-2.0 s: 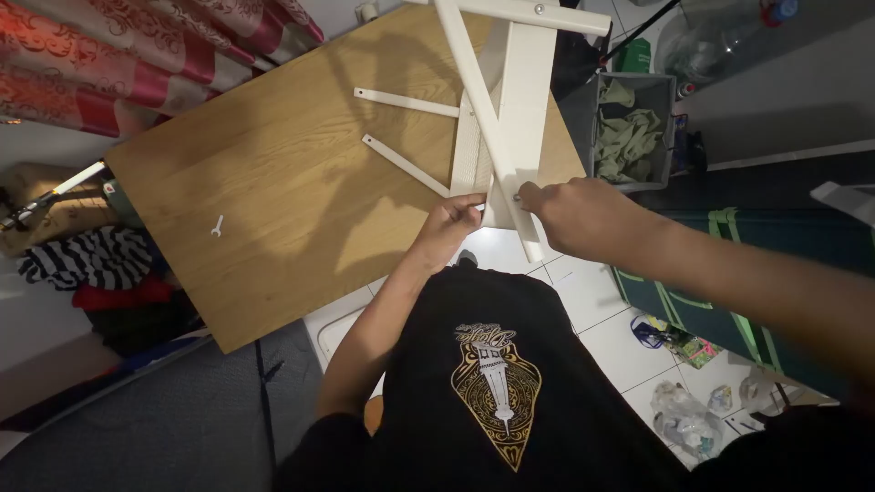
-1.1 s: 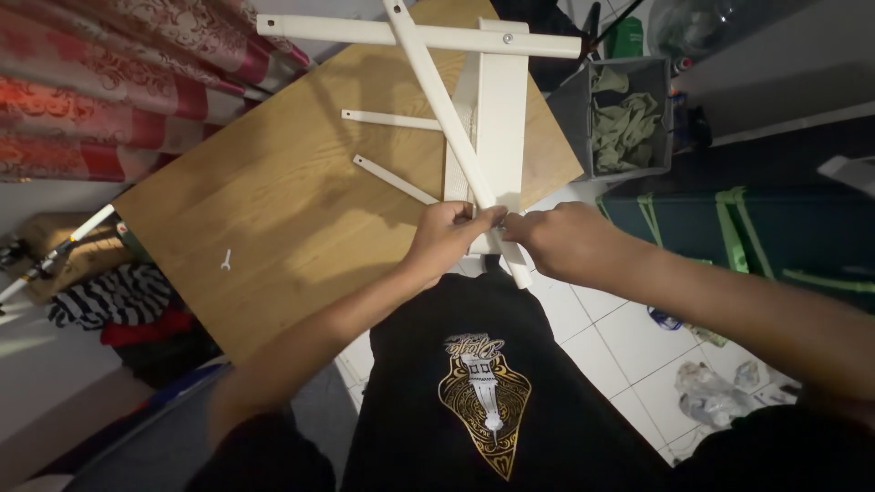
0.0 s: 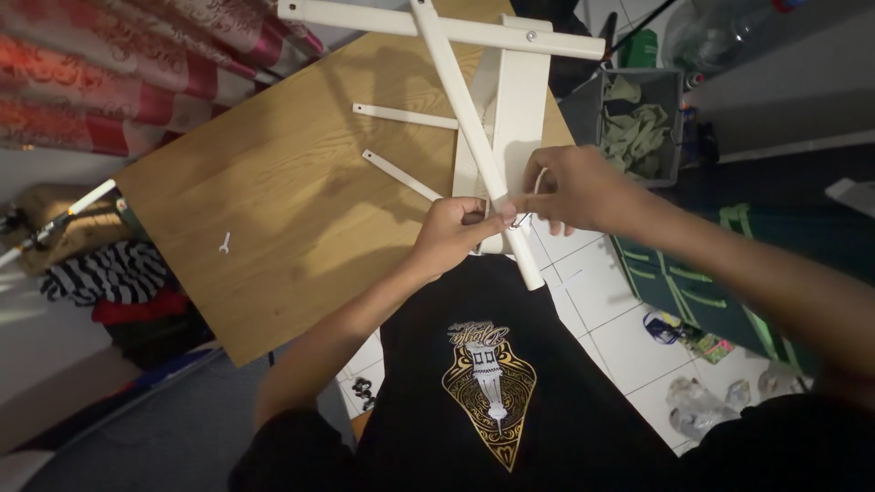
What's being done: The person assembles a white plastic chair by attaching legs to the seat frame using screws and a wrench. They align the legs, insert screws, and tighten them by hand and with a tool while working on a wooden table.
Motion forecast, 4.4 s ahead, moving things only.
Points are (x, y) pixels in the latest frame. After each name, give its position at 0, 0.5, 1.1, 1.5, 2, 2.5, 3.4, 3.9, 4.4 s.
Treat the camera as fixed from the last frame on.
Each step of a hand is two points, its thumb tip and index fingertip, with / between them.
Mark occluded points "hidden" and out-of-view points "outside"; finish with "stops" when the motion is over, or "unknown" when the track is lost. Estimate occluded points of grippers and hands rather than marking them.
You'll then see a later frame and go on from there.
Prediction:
white metal leg tube: (477, 141) (453, 151) (421, 167) (423, 163) (423, 158) (423, 156) (422, 154) (415, 155) (421, 130)
white mesh tray frame with legs: (509, 134) (484, 141) (486, 136) (489, 131) (488, 127) (486, 126) stops
small metal hex key: (537, 184) (505, 211) (508, 205) (496, 221) (481, 241) (488, 222) (500, 189) (491, 240) (507, 218)
silver bolt: (514, 223) (498, 225) (480, 227) hidden hidden hidden hidden hidden (494, 195)
left hand: (507, 219)/(505, 222) (484, 190)/(476, 220) (467, 192)/(475, 203) (473, 186)/(482, 196) (469, 183)/(482, 200) (467, 190)/(477, 205) (476, 203)/(480, 210) (474, 198)/(481, 211) (470, 230)/(482, 212)
right hand: (508, 209)/(535, 200) (481, 225)/(513, 203) (483, 214)/(509, 196) (489, 212)/(518, 224) (513, 243)/(481, 221) (518, 223)/(492, 210) (490, 211)/(518, 179) (523, 233)/(495, 217) (524, 215)/(513, 198)

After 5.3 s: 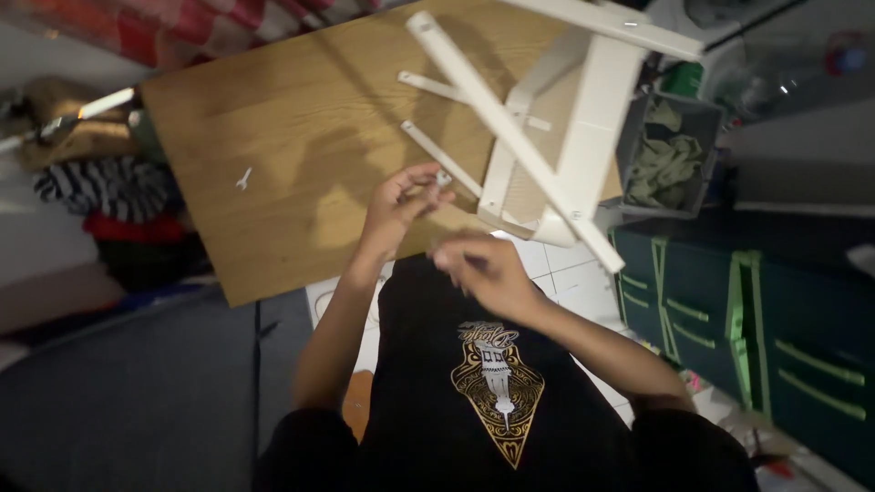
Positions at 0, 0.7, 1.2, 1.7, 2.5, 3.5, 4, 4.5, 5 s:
white metal leg tube: (517, 142) (517, 142) (517, 142) (492, 164) (510, 172) (514, 175) (511, 172) (503, 172) (502, 176)
white mesh tray frame with legs: (567, 130) (567, 130) (567, 130) (551, 155) (558, 142) (565, 141) stops
small silver wrench: (443, 179) (341, 189) (346, 211) stops
silver bolt: (576, 215) (576, 215) (576, 215) (551, 236) (570, 237) (579, 241) (579, 237) (570, 235) (570, 239)
left hand: (432, 190)/(436, 171) (345, 181)/(343, 178) (425, 180)/(427, 174) (520, 228)/(533, 229) (530, 226)/(544, 225) (528, 236)/(547, 225) (537, 217)/(549, 222) (541, 218)/(552, 224) (527, 226)/(545, 220)
right hand: (450, 261)/(440, 259) (377, 184)/(378, 180) (417, 248)/(411, 237) (553, 253)/(558, 242) (562, 243)/(571, 235) (577, 240)/(580, 232) (563, 239)/(577, 230) stops

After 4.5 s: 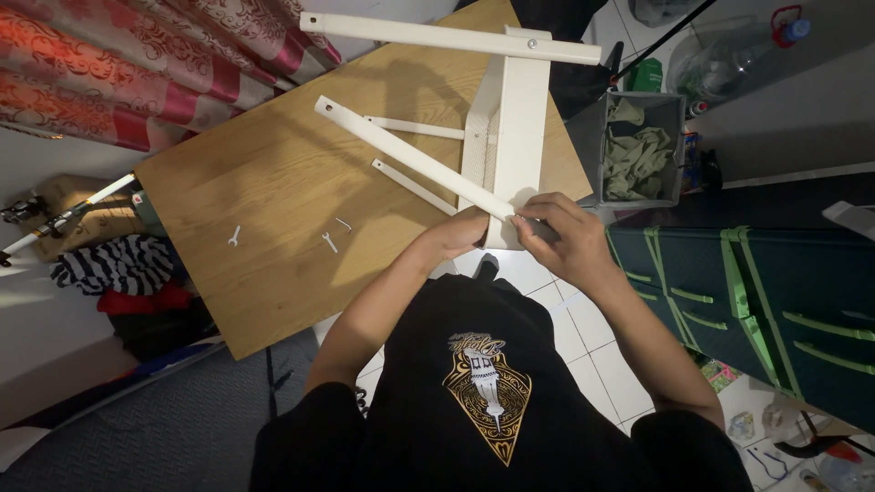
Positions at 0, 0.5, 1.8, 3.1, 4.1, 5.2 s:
white metal leg tube: (444, 175) (444, 178) (459, 204) (339, 192) (368, 192) (284, 253)
white mesh tray frame with legs: (510, 134) (512, 134) (515, 160) stops
silver bolt: (514, 219) (515, 221) (540, 216) hidden hidden (330, 316)
left hand: (508, 213)/(521, 217) (497, 223)/(513, 214) (476, 224)/(485, 222) (362, 216)/(358, 215) (382, 210)/(377, 207) (329, 320)/(319, 321)
right hand: (516, 225)/(524, 213) (516, 227)/(526, 215) (542, 218)/(556, 210) (385, 231)/(395, 236) (420, 244)/(424, 247) (350, 310)/(348, 292)

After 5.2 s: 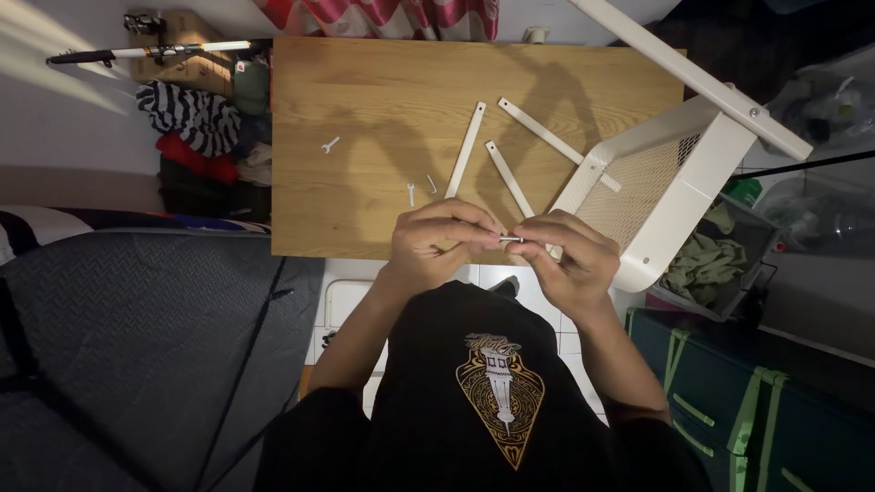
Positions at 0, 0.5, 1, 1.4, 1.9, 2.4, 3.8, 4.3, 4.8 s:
white metal leg tube: (461, 167) (461, 167) (461, 167) (461, 167) (461, 167) (461, 167) (461, 167) (461, 167) (519, 156)
silver bolt: (510, 239) (517, 248) (511, 248) (492, 231) (480, 221) (474, 204) (460, 178) (419, 160) (434, 173)
left hand: (493, 243)/(494, 239) (498, 260)/(499, 257) (494, 260)/(492, 250) (481, 236)/(481, 221) (466, 226)/(467, 211) (460, 209)/(459, 195) (454, 183)/(454, 170) (421, 157)/(422, 151) (434, 176)/(436, 168)
right hand: (511, 244)/(521, 228) (515, 253)/(521, 239) (519, 242)/(519, 258) (502, 220)/(502, 230) (492, 201)/(491, 228) (495, 195)/(482, 203) (468, 167)/(469, 187) (452, 175)/(451, 160) (505, 198)/(522, 200)

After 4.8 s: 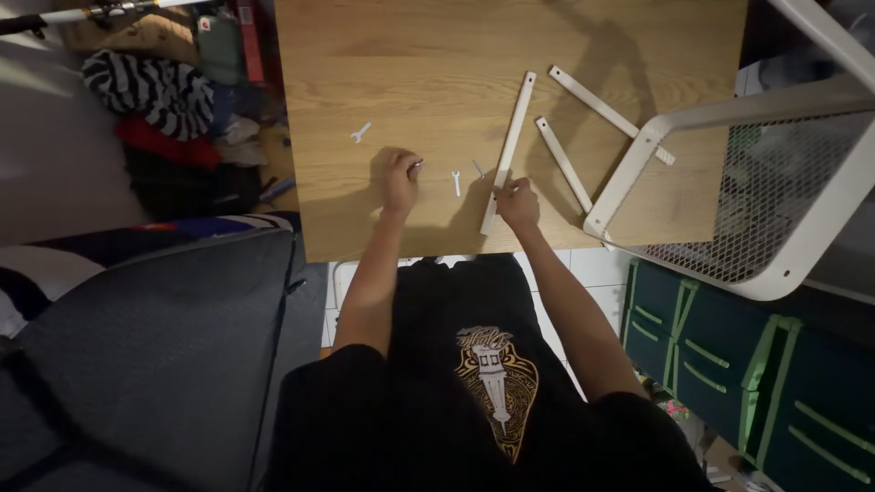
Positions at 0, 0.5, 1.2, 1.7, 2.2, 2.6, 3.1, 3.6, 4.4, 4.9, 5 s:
white metal leg tube: (509, 150) (523, 159) (454, 275) (519, 459) outside outside (462, 452) (441, 411) (429, 408) (432, 440) (432, 440)
silver bolt: (417, 164) (395, 183) stops
left hand: (417, 167)/(419, 158) (430, 199)/(428, 186) (482, 259)/(474, 241) (531, 349)/(518, 342) (544, 430)/(530, 423) (548, 433)/(536, 431) (493, 413)/(486, 411) (465, 386)/(462, 381) (454, 387)/(447, 385) (464, 417)/(455, 412) (464, 432)/(455, 426)
right hand: (494, 186)/(511, 187) (496, 185)/(502, 179) (489, 266)/(479, 254) (547, 368)/(537, 351) (558, 441)/(538, 418) (556, 441)/(543, 426) (499, 422)/(491, 413) (469, 383)/(467, 379) (464, 375)/(461, 363) (477, 401)/(473, 394) (494, 405)/(490, 398)

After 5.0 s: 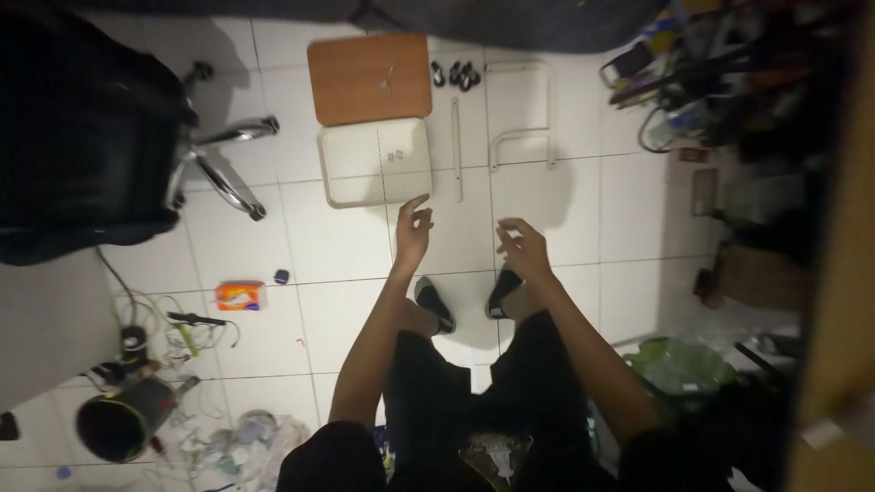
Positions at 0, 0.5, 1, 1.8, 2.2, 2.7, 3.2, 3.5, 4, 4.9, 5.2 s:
small silver wrench: (814, 66) (814, 66) (814, 66) (814, 66) (814, 66) hidden hidden hidden hidden outside outside
left hand: (428, 212)/(428, 197) (500, 275)/(505, 258) (634, 310)/(644, 301) (825, 139)/(822, 140) (783, 75)/(790, 73) outside (782, 11)/(786, 11) (772, 11)/(773, 12) (814, 71)/(804, 71) outside outside
right hand: (499, 233)/(499, 225) (548, 291)/(545, 279) (676, 324)/(670, 309) (860, 157)/(853, 148) outside (808, 23)/(808, 34) (778, 37)/(773, 58) (815, 55)/(812, 68) outside outside outside

